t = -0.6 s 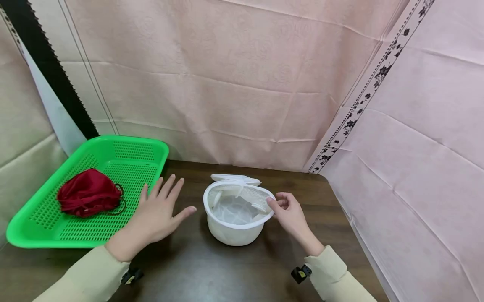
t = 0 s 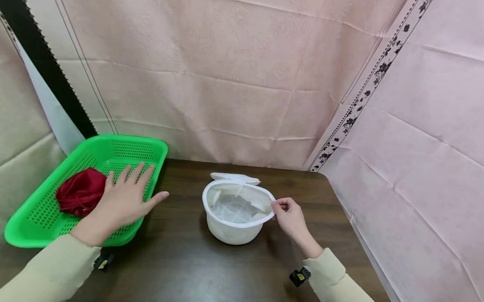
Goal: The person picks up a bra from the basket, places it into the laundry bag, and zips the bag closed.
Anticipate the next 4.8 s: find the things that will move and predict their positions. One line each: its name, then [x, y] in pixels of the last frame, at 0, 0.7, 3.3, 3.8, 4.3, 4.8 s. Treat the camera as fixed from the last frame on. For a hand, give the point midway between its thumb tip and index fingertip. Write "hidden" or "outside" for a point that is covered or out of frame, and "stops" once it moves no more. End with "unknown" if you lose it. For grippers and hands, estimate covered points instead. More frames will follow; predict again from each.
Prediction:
red bra: [80, 191] [80, 191] hidden [132, 184] [141, 175] [162, 167]
left hand: [157, 180] [131, 182] unknown

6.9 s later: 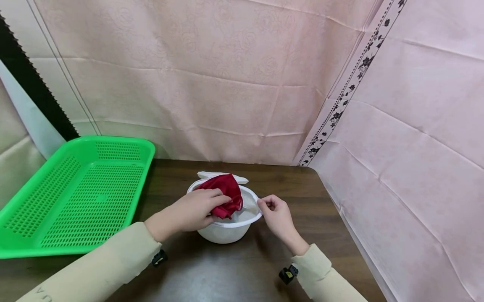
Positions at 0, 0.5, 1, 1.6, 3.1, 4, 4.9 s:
red bra: [224, 195] [223, 204] [222, 207] [214, 211] stops
left hand: [223, 209] [218, 220] [214, 215] [202, 196] [191, 190] [196, 186] [184, 159]

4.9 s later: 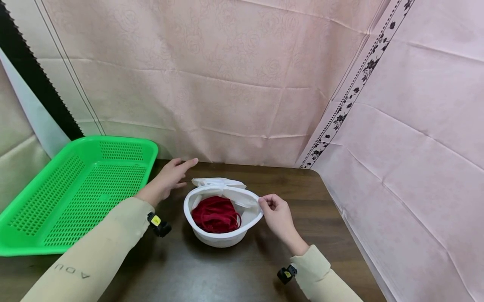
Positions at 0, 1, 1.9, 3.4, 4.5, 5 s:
left hand: [186, 160] [196, 174] [196, 160] [197, 166] [199, 178] [199, 188]

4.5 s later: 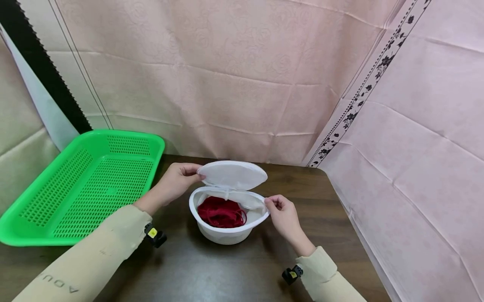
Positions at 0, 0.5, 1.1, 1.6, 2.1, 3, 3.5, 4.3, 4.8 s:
white mesh laundry bag: [227, 210] [227, 212] [226, 211] [227, 211] [227, 211] [226, 217] [224, 219] [229, 220] [229, 226]
left hand: [205, 175] [205, 185] [200, 194] [198, 192] [207, 182] [219, 192] [222, 185] [225, 187] [226, 191]
right hand: [264, 201] [264, 201] [264, 201] [264, 201] [263, 200] [252, 203] [253, 201] [255, 191] [239, 186]

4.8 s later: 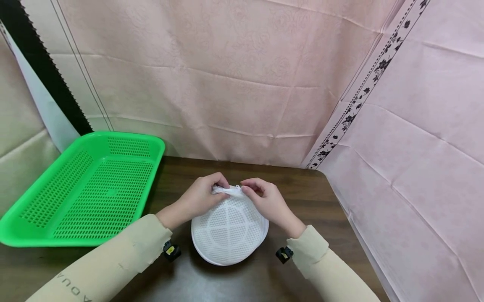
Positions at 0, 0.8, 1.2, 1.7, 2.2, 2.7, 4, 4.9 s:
right hand: [240, 187] [236, 189] [237, 192] [236, 194] [238, 195] [238, 195] [239, 197] [242, 198]

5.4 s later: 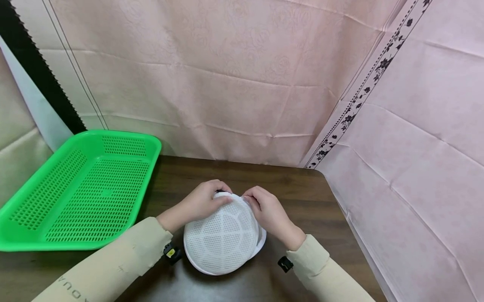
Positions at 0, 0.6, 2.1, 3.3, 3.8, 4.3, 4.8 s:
left hand: [230, 198] [228, 197] [224, 189] [233, 196] [229, 193] [228, 191] [225, 191]

